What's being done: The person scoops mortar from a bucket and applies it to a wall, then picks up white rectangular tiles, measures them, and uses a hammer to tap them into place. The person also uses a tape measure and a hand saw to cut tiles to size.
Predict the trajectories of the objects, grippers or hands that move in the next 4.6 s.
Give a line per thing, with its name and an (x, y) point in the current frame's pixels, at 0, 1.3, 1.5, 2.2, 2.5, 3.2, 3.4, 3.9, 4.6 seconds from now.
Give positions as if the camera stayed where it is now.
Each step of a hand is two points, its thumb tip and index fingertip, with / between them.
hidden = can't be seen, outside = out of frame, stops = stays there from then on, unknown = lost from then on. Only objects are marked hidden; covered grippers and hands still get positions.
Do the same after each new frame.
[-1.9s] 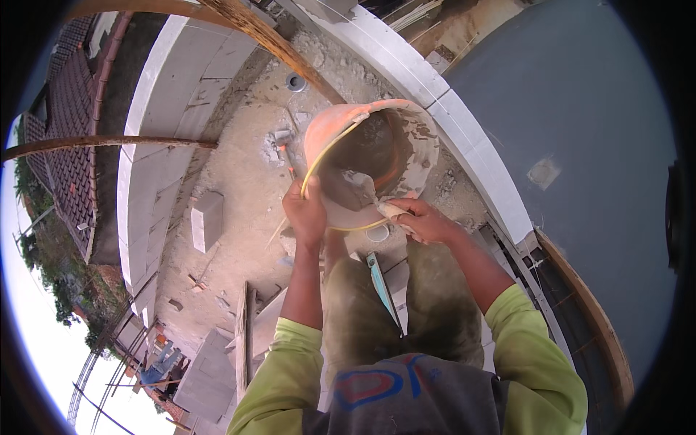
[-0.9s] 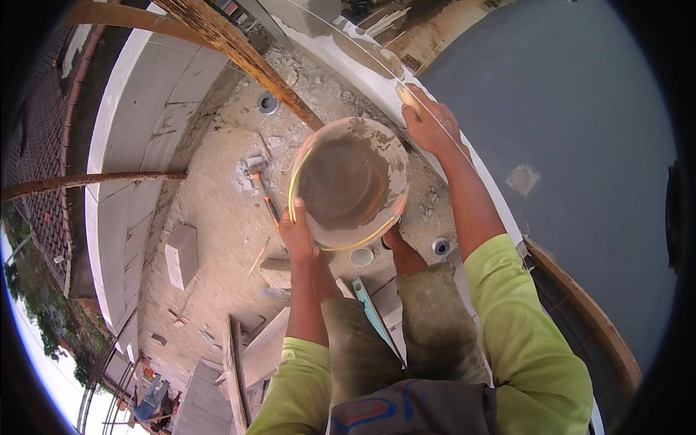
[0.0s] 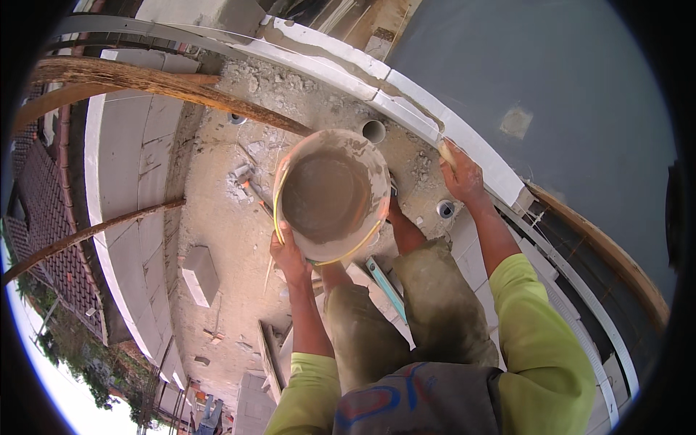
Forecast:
orange mortar bucket with yellow handle: (332, 196) (333, 186) (343, 194) (363, 170) (352, 171) (352, 187) (346, 193) (333, 215) (341, 216)
mortar-covered trowel with wooden handle: (439, 139) (446, 133) (464, 159) (379, 212) (409, 168) (488, 171) (451, 140) (341, 76) (482, 190)
left hand: (283, 221)/(292, 217) (277, 213)/(291, 209) (290, 213)/(302, 217) (318, 186)/(324, 202) (291, 192)/(304, 189) (294, 203)/(307, 204) (291, 212)/(303, 213) (288, 241)/(298, 242) (282, 230)/(294, 225)
right hand: (443, 162)/(446, 135) (455, 166)/(454, 139) (465, 185)/(466, 160) (407, 226)/(390, 216) (445, 191)/(429, 176) (489, 201)/(493, 178) (456, 170)/(456, 149) (360, 88)/(357, 90) (491, 212)/(484, 198)

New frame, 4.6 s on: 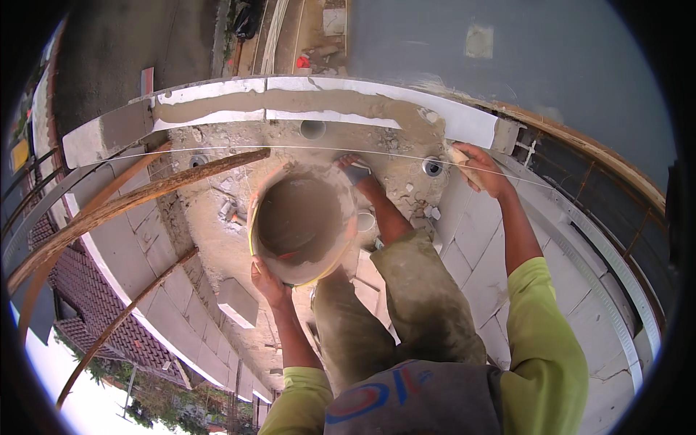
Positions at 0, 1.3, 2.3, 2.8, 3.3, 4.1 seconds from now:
orange mortar bucket with yellow handle: (303, 223) (209, 275) (239, 326) (234, 323) (239, 317) (227, 280)
mortar-covered trowel with wooden handle: (444, 141) (254, 300) (119, 104) (74, 132) (117, 102) (223, 261)
left hand: (252, 257)/(264, 247) (191, 308)/(205, 296) (250, 385)/(254, 362) (250, 374)/(252, 353) (259, 365)/(259, 349) (248, 298)/(250, 288)
right hand: (462, 164)/(451, 148) (281, 309)/(270, 298) (108, 112)/(112, 111) (64, 130)/(73, 127) (114, 98)/(119, 95) (227, 264)/(223, 251)

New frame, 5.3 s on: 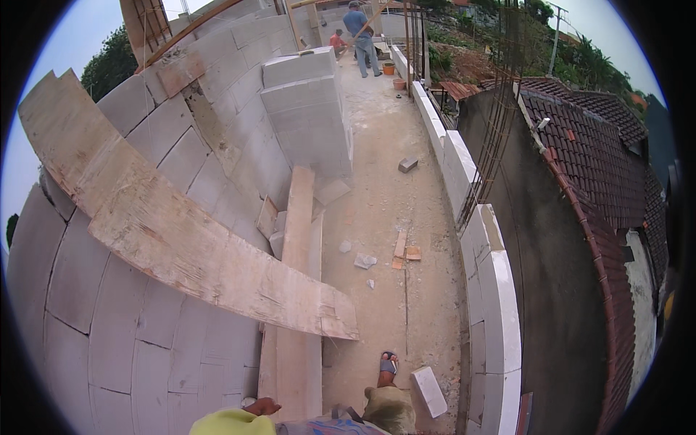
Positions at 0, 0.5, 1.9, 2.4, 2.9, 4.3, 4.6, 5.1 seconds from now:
white rectangular block: (298, 51) (298, 51) (298, 51) (305, 57) (303, 56) (300, 61) (308, 58) (313, 57)
white rectangular block: (298, 57) (298, 57) (298, 57) (298, 57) (298, 57) (303, 61) (304, 61) (315, 51)
left hand: (284, 406)/(275, 410) (326, 331)/(328, 336) (312, 60)/(305, 60) (315, 59)/(309, 59) (319, 56)/(312, 52) (318, 60)/(315, 55) (322, 61)/(317, 56) (336, 53)/(329, 53)
right hand: (421, 430)/(425, 427) (450, 267)/(453, 261) (333, 55)/(332, 51) (326, 59)/(321, 55) (325, 55)/(321, 54) (323, 65)/(318, 54) (331, 61)/(325, 52) (333, 52)/(324, 49)

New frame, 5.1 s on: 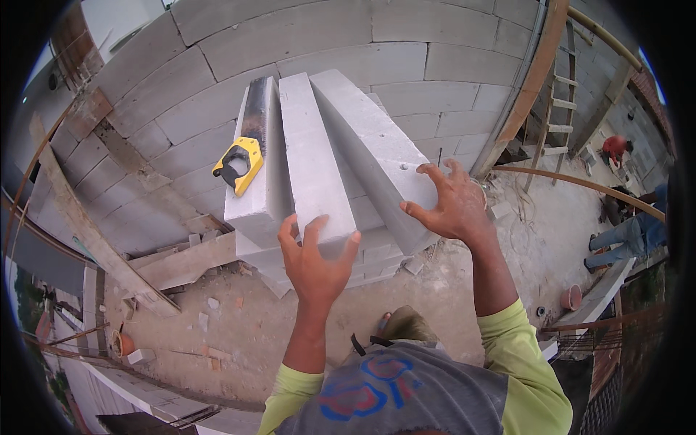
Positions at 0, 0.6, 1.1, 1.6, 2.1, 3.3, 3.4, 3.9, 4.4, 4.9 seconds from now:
white rectangular block: (375, 152) (391, 156) (511, 218) (538, 268) (493, 254) (355, 297) (336, 301) (251, 298) (156, 296) (108, 290)
white rectangular block: (315, 161) (320, 160) (316, 174) (298, 169) (459, 203) (321, 418) (297, 414) (214, 392) (155, 373) (125, 362)
left hand: (354, 237)/(318, 217) (345, 162)/(324, 132) (333, 166)/(317, 129) (317, 152)/(288, 113) (474, 289)/(436, 217) (368, 418)/(334, 423) (346, 416)/(315, 424) (245, 403)/(231, 407) (175, 381)/(168, 387) (138, 362)/(135, 369)
right hand: (405, 210)/(421, 166) (372, 149)/(369, 103) (547, 250)/(528, 189) (544, 299)/(535, 268) (514, 279)/(501, 252) (399, 305)/(372, 289) (381, 311)/(354, 293) (282, 320)/(269, 293) (172, 308)/(165, 288) (115, 291)/(109, 279)

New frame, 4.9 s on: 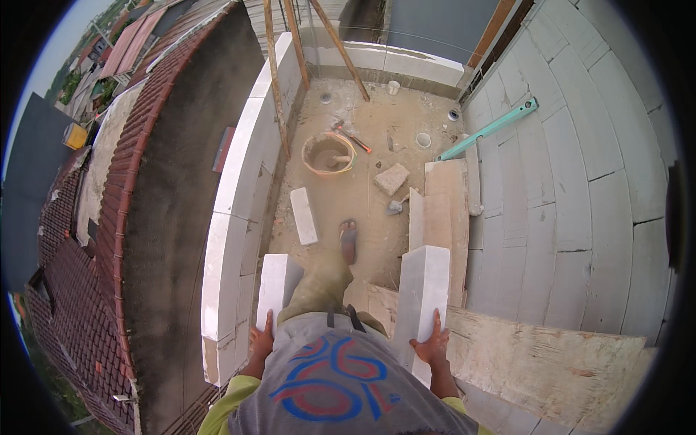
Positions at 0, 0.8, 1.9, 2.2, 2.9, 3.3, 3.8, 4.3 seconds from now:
white rectangular block: (422, 310) (451, 56) (382, 31) (378, 36) (376, 37) (378, 38) (379, 39) (383, 38)
white rectangular block: (277, 296) (324, 146) (376, 111) (374, 117) (371, 124) (371, 125) (379, 123) (361, 128)
left hand: (283, 335)/(269, 311) (344, 173)/(319, 149) (397, 119)/(368, 115) (391, 123)/(364, 119) (391, 127)/(368, 124) (392, 126)/(371, 124) (395, 123)/(375, 117) (357, 152)/(348, 158)
right hand: (412, 345)/(443, 311) (465, 66)/(459, 42) (400, 30)/(383, 23) (397, 36)/(380, 27) (394, 37)/(378, 29) (396, 38)/(379, 28) (390, 31)/(383, 27) (395, 34)/(389, 24)

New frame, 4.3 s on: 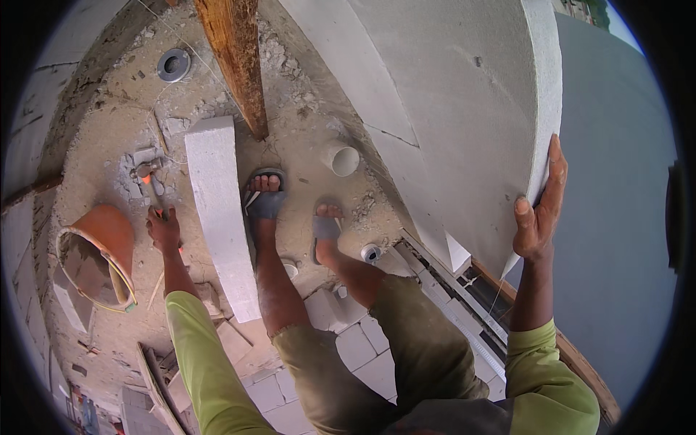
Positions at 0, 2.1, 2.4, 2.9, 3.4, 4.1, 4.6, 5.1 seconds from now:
hammer with orange and black handle: (153, 197) (557, 219) (525, 313) (507, 319) (424, 339) (396, 255) (432, 287) (420, 275)
white rectangular block: (478, 120) (472, 109) (454, 130) (414, 129) (479, 194) (477, 181) (474, 185) (484, 189)
left hand: (167, 207)/(148, 207) (490, 76)/(379, 28) (471, 42)/outside (465, 2)/outside (500, 192)/(489, 158) (506, 183)/(491, 141) (501, 184)/(485, 146) (503, 195)/(488, 157)
right hand: (514, 201)/(548, 137) (557, 239)/(539, 229) (521, 303)/(513, 302) (497, 323)/(486, 321) (416, 334)/(410, 336) (424, 254)/(420, 256) (425, 286)/(418, 284) (413, 288)/(409, 280)

